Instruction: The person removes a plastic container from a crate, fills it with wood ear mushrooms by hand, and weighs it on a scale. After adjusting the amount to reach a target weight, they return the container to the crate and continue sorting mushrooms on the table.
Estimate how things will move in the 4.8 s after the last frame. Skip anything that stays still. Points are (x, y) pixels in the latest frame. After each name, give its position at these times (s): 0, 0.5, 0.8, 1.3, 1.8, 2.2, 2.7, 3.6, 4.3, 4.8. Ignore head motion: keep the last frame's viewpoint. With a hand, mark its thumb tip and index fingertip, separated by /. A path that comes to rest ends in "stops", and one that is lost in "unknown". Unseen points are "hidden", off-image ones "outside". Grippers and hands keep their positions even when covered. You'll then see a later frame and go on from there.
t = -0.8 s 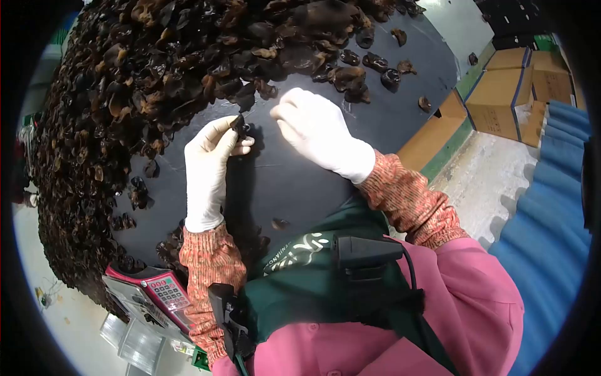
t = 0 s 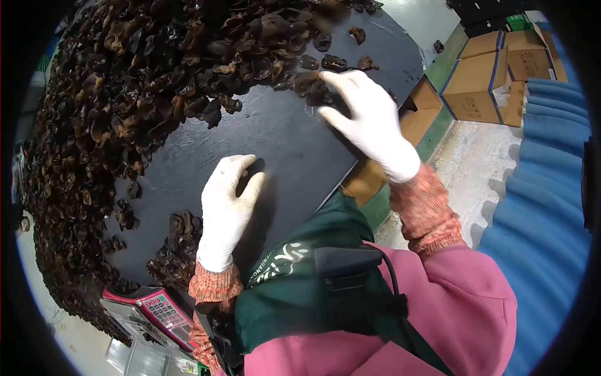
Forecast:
dark wood ear mushroom clump: (326, 95) (358, 125) hidden hidden hidden hidden (381, 118) stops
large brown wood ear mushroom: (304, 83) (304, 83) (304, 83) (304, 83) (304, 83) (304, 83) (305, 143) (275, 225) stops
left hand: (259, 177)/(254, 161) (250, 181)/(246, 165) (251, 178)/(247, 161) (238, 170)/(244, 162) (234, 167)/(244, 162) (238, 170)/(243, 162) (228, 167)/(242, 163) (234, 172)/(240, 162) (236, 176)/(238, 164) (216, 168)/(235, 161)
right hand: (326, 108)/(329, 90) (356, 115)/(352, 113) (368, 100)/(369, 86) (324, 113)/(317, 91) (312, 87)/(311, 74) (329, 100)/(330, 78) (300, 155)/(287, 143) (299, 91)/(300, 99) (261, 77)/(269, 71) (254, 161)/(253, 156)

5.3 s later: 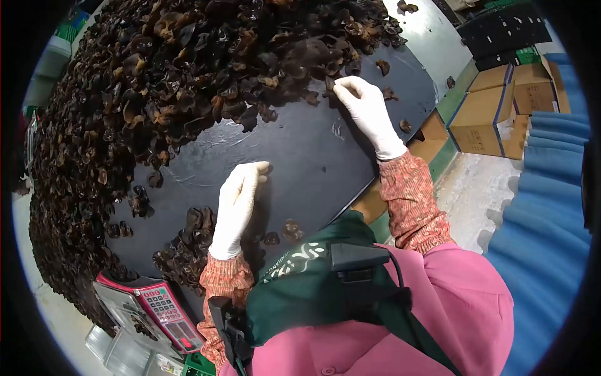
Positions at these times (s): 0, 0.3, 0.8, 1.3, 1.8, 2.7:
small brown wood ear mushroom: (330, 85) (301, 133) hidden hidden hidden hidden
curled dark wood ear mushroom: (311, 97) (311, 97) (303, 118) (296, 137) hidden hidden
left hand: (254, 168)/(267, 167) (255, 168)/(266, 166) (257, 173)/(265, 167) (260, 173)/(266, 166) (256, 186)/(263, 185) (148, 301)/(146, 288)
right hand: (334, 89)/(335, 86) (332, 103)/(331, 100) (278, 118)/(282, 114) (299, 139)/(302, 127) (266, 203)/(260, 196) (272, 212)/(258, 202)

